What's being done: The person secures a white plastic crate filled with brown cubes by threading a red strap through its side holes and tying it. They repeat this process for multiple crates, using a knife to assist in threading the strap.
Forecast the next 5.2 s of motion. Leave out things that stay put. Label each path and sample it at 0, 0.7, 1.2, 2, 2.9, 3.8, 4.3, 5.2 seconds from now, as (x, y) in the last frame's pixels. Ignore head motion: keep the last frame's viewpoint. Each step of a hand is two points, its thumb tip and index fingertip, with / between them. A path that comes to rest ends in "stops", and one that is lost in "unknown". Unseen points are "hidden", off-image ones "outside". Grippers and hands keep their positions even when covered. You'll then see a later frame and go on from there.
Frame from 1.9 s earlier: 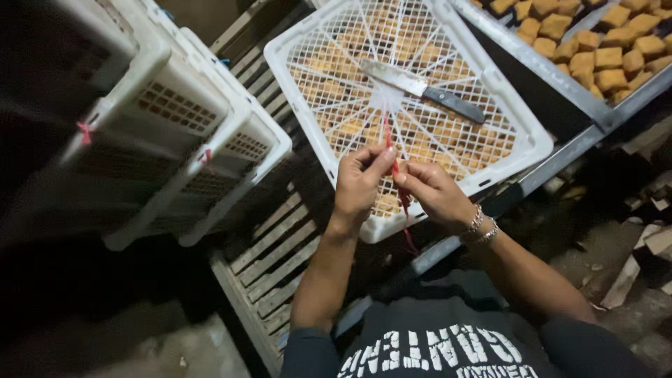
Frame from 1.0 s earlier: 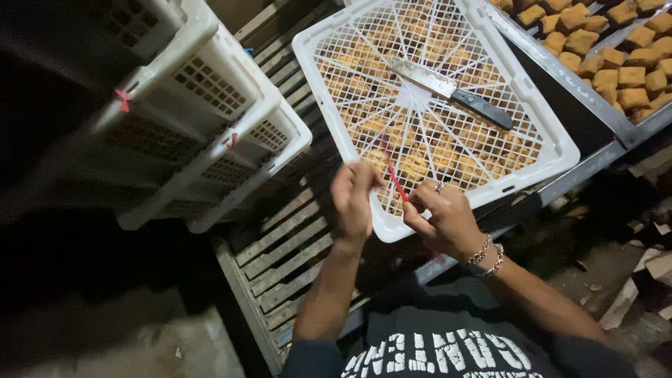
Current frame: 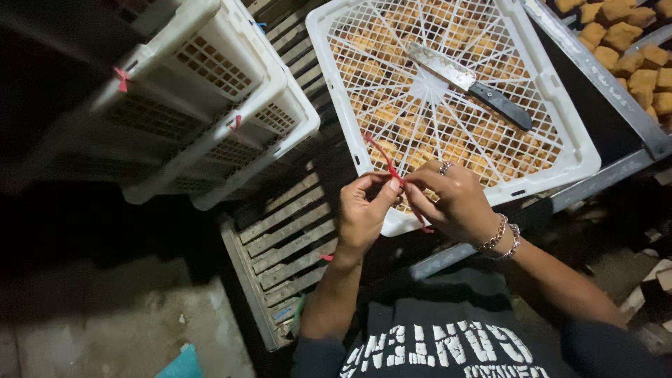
red plastic strap: (397, 178) (419, 179) (411, 183) (431, 163) (425, 157) (423, 245) (433, 189) (432, 187)
left hand: (395, 184)/(398, 180) (414, 187)/(419, 181) (401, 164)/(406, 164) (425, 158)/(421, 145) (422, 162)/(419, 149) (420, 234)/(418, 209) (434, 184)/(416, 179) (424, 200)/(411, 185)
right hand: (407, 190)/(408, 184) (422, 189)/(424, 189) (419, 191)/(424, 190) (439, 143)/(437, 143) (435, 173)/(432, 168) (470, 252)/(464, 247) (430, 235)/(428, 220) (439, 210)/(429, 208)

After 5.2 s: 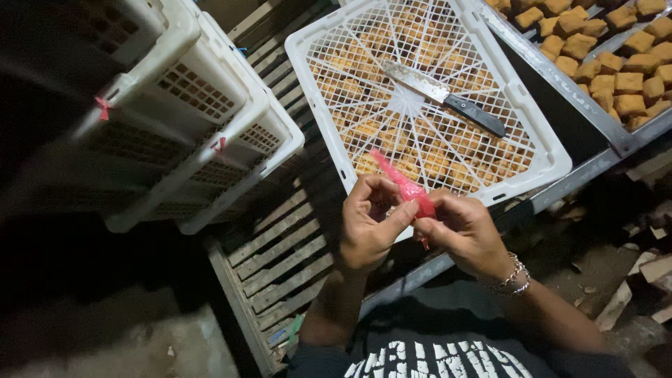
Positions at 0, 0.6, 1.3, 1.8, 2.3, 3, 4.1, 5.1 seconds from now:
red plastic strap: (416, 197) (420, 208) (416, 214) (426, 233) (417, 239) (455, 214) (431, 192) (421, 242)
left hand: (409, 210)/(396, 197) (419, 188)/(423, 186) (424, 162)/(423, 175) (413, 178)/(416, 193) (389, 214)/(418, 213) (455, 226)/(462, 216) (430, 182)/(431, 182) (406, 278)/(429, 236)
right hand: (424, 218)/(415, 217) (434, 223)/(420, 215) (418, 236)/(422, 230) (435, 270)/(442, 272) (421, 279)/(439, 273) (466, 206)/(460, 198) (425, 235)/(436, 230) (484, 271)/(483, 264)

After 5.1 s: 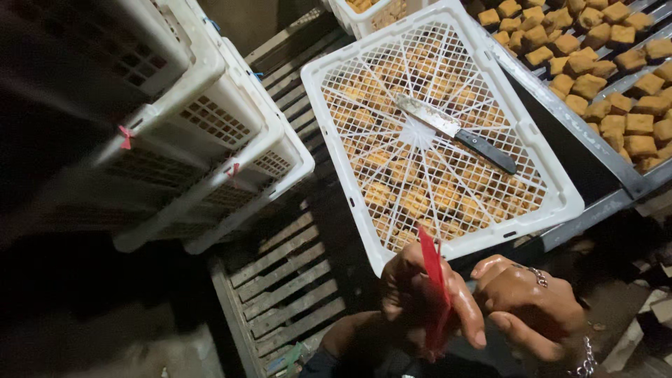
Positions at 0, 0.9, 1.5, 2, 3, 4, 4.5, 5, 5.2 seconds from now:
red plastic strap: (436, 289) (454, 302) (442, 194) (406, 182) (421, 158) hidden hidden hidden (465, 192)
red plastic strap: hidden hidden hidden hidden (288, 217) (204, 224) (235, 312) (274, 301) (274, 301)
left hand: (420, 327)/(444, 282) (456, 272)/(467, 268) (415, 226)/(399, 200) (391, 173)/(394, 164) (311, 174)/(326, 184) (108, 261)/(133, 262) (78, 368)/outside (281, 239)/(269, 231) (377, 226)/(403, 193)
right hand: (497, 317)/(497, 310) (490, 347)/(499, 318) (442, 201)/(435, 200) (417, 161)/(419, 158) (456, 92)/(455, 93) unknown

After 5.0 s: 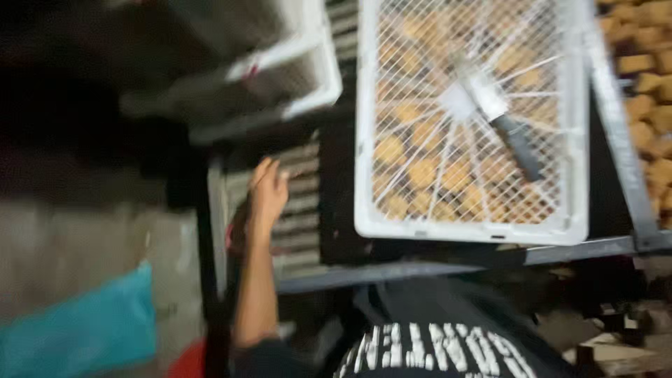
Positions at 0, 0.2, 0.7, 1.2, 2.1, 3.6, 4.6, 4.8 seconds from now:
white lidded crate of brown cubes: (466, 107) (466, 107) (466, 107) (466, 107) (455, 104) (450, 103) (469, 104) (469, 104)
red plastic strap: hidden (490, 195) (477, 242) (449, 234) (480, 224) (442, 262) (458, 245) (466, 253)
left hand: (288, 168)/(279, 156) (386, 197)/(426, 172) (466, 245)/(471, 238) (461, 240)/(472, 221) (480, 222)/(475, 219) (488, 212)/(495, 211) (511, 209)/(497, 208) (523, 211)/(515, 208)
right hand: (598, 129)/(614, 96) (487, 207)/(480, 176) (493, 249)/(493, 234) (485, 243)/(483, 230) (590, 171)/(605, 167) (518, 199)/(510, 200) (509, 217)/(506, 209) (507, 217)/(503, 208)

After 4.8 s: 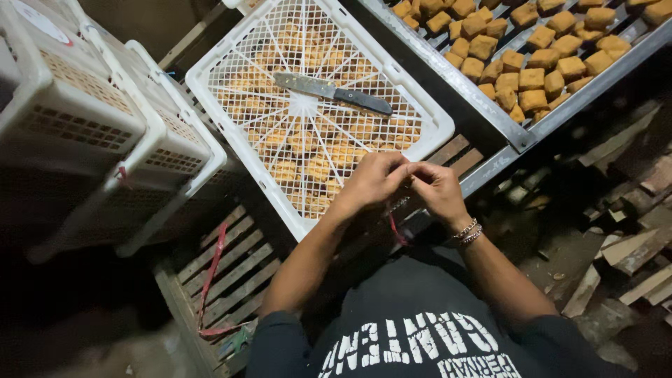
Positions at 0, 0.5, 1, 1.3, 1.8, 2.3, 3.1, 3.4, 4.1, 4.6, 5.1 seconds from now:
red plastic strap: (394, 223) (411, 189) (422, 185) (439, 202) (449, 200) (458, 200) (409, 173) (411, 185) (398, 183) (404, 192) (399, 193)
left hand: (409, 165)/(406, 166) (404, 174)/(402, 167) (405, 167)/(404, 161) (404, 165)/(403, 163) (411, 166)/(407, 163) (411, 179)/(409, 173) (400, 160)/(394, 161) (402, 168)/(398, 167) (394, 168)/(391, 161) (394, 182)/(395, 174) (400, 207)/(400, 214)
right hand: (410, 177)/(403, 171) (413, 174)/(413, 165) (421, 175)/(419, 170) (425, 182)/(423, 186) (420, 176)/(415, 186) (426, 179)/(420, 181) (409, 165)/(408, 160) (406, 170)/(408, 169) (402, 165)/(394, 153) (398, 157)/(401, 154) (406, 159)/(404, 156)

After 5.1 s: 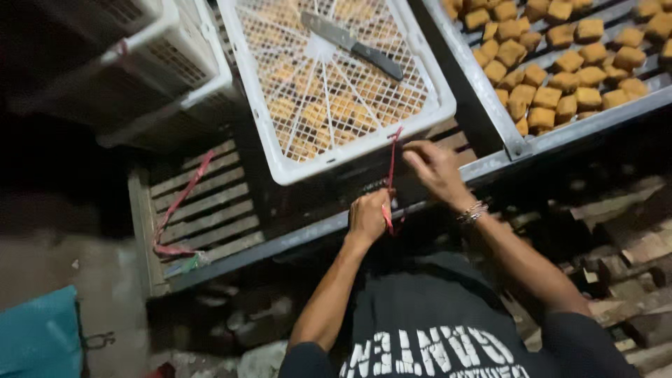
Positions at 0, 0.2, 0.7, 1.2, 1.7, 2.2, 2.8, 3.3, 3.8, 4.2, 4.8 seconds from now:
white lidded crate of brown cubes: (327, 57) (327, 57) (327, 57) (327, 57) (327, 57) (327, 57) (327, 57) (328, 44) (356, 54) (349, 51) (349, 51)
black-handled knife: (352, 45) (352, 45) (352, 45) (352, 45) (369, 50) (415, 172) (378, 119) (303, 73) stops
red plastic strap: (391, 184) (388, 212) (395, 216) (383, 237) (403, 253) (391, 169) (392, 185) (322, 150) (398, 177) (420, 167) (382, 106)
left hand: (388, 197)/(385, 204) (385, 198)/(383, 204) (395, 203)/(392, 207) (399, 194)/(401, 211) (395, 187)/(394, 174) (389, 169)/(388, 165) (387, 184)/(388, 186) (283, 147)/(268, 130) (306, 146)/(318, 148) (316, 139)/(323, 142) (321, 132)/(329, 139)
right hand: (407, 149)/(407, 146) (394, 142)/(389, 145) (405, 141)/(403, 142) (412, 143)/(409, 148) (397, 64)/(387, 49) (433, 200)/(427, 167) (401, 145)/(389, 119) (325, 158)/(318, 152) (323, 105)/(330, 111) (309, 101)/(333, 105) (305, 99)/(324, 104)

